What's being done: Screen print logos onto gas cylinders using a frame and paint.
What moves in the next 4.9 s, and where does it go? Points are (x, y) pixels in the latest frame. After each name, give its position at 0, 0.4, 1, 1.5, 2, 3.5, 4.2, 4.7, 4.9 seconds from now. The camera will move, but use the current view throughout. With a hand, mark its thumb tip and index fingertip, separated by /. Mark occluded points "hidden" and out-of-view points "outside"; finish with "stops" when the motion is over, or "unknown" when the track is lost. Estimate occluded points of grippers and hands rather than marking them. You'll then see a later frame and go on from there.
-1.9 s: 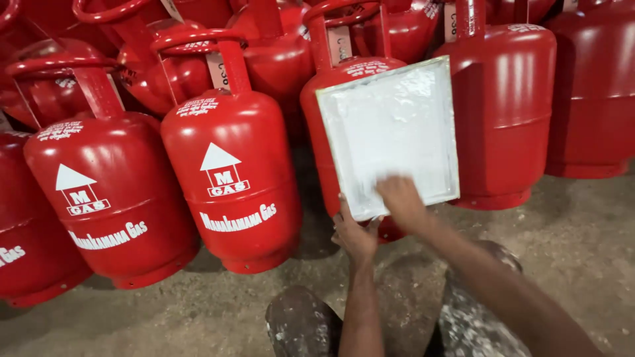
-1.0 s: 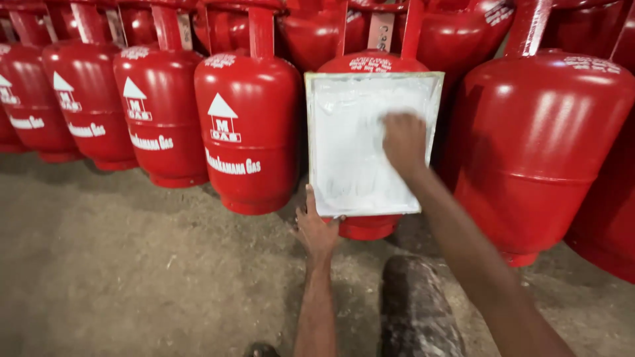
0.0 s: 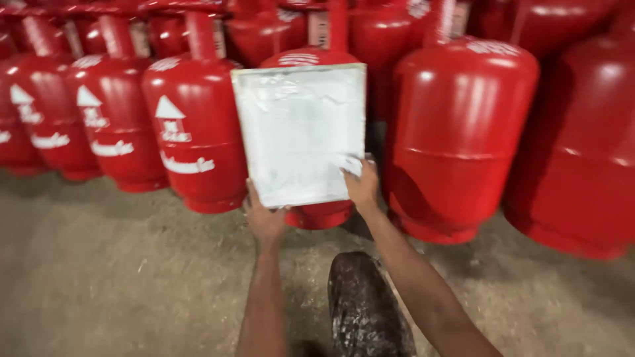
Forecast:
white screen printing frame: (303, 134) (401, 125) (496, 134) (493, 137) (487, 131) (467, 118) (517, 131) outside outside
small paint-covered squeegee: (349, 165) (462, 170) (405, 191) (445, 162) (460, 178) (499, 157) (573, 183) (574, 196) (523, 203)
left hand: (287, 206)/(245, 178) (367, 205)/(327, 171) (412, 208)/(395, 171) (424, 215)/(398, 173) (431, 209)/(399, 169) (434, 209)/(400, 176) (467, 218)/(427, 179) (533, 228)/(499, 179) (517, 225)/(503, 180)
right hand: (343, 169)/(351, 156) (453, 178)/(459, 162) (410, 202)/(406, 185) (440, 164)/(439, 159) (458, 179)/(451, 169) (492, 161)/(497, 144) (562, 195)/(571, 177) (569, 219)/(565, 193) (518, 208)/(517, 194)

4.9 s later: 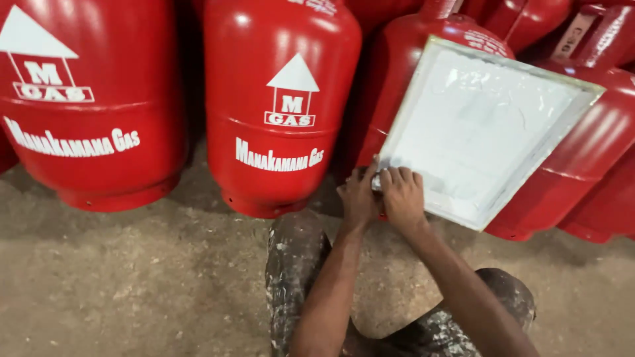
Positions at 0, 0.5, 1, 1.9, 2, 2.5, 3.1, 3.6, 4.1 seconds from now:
white screen printing frame: (478, 133) (447, 128) (443, 125) (456, 110) (455, 111) (454, 109) (499, 125) (568, 141) (576, 139)
small paint-covered squeegee: (387, 178) (386, 175) (415, 172) (439, 163) (444, 166) (444, 169) (527, 167) (545, 181) (564, 74)
left hand: (381, 195)/(372, 155) (383, 195)/(359, 153) (391, 195)/(363, 156) (413, 196)/(394, 165) (413, 197)/(393, 166) (413, 200)/(394, 172) (463, 204)/(435, 174) (494, 203)/(470, 166) (499, 203)/(475, 162)
right hand: (384, 183)/(383, 170) (393, 171)/(389, 165) (422, 170)/(416, 157) (441, 166)/(437, 155) (442, 172)/(441, 158) (439, 177)/(445, 162) (518, 180)/(527, 162) (548, 195)/(554, 178) (549, 98)/(543, 93)

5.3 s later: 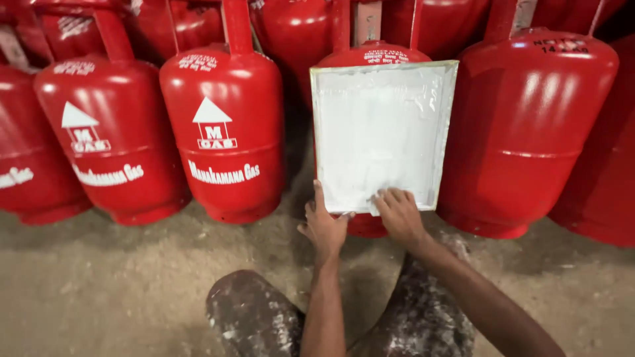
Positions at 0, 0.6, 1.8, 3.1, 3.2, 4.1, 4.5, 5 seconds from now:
white screen printing frame: (382, 139) (378, 131) (458, 131) (537, 139) (536, 133) (512, 134) (506, 132) (502, 129)
small paint-covered squeegee: (384, 200) (406, 180) (511, 171) (499, 159) (538, 78) (530, 120) (515, 189) (511, 182)
left hand: (353, 214)/(314, 182) (357, 211)/(318, 183) (421, 215)/(380, 183) (476, 217)/(444, 176) (482, 218)/(443, 177) (477, 216)/(438, 184) (475, 217)/(439, 188) (473, 221)/(441, 193)
right hand: (388, 201)/(377, 186) (405, 184)/(397, 171) (500, 184)/(507, 162) (493, 172)/(485, 161) (522, 108)/(514, 100) (524, 136)/(514, 126) (513, 198)/(506, 183) (506, 194)/(507, 175)

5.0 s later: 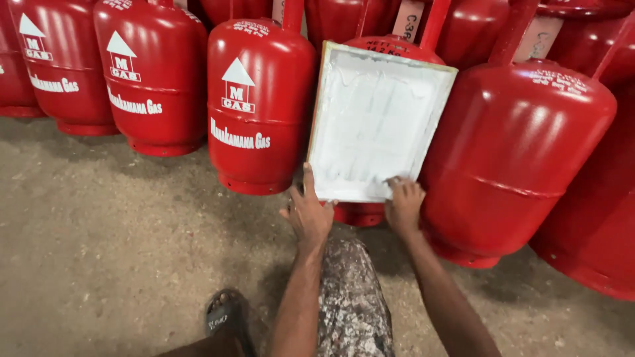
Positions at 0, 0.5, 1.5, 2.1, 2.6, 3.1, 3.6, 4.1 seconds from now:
white screen printing frame: (374, 125) (382, 129) (587, 200) (543, 190) (534, 185) (528, 183) (519, 180) (506, 177)
small paint-covered squeegee: (396, 185) (426, 181) (471, 223) (518, 163) (554, 158) (575, 154) (563, 161) (546, 182)
left hand: (335, 201)/(305, 164) (346, 209)/(309, 167) (463, 254)/(454, 209) (463, 255)/(437, 206) (465, 255)/(434, 208) (469, 258)/(436, 217) (467, 259)/(432, 219) (459, 260)/(424, 222)
right hand: (392, 197)/(391, 177) (423, 189)/(431, 174) (470, 236)/(466, 216) (507, 188)/(494, 171) (536, 181)/(531, 159) (558, 174)/(549, 159) (552, 183)/(546, 167) (534, 199)/(535, 182)

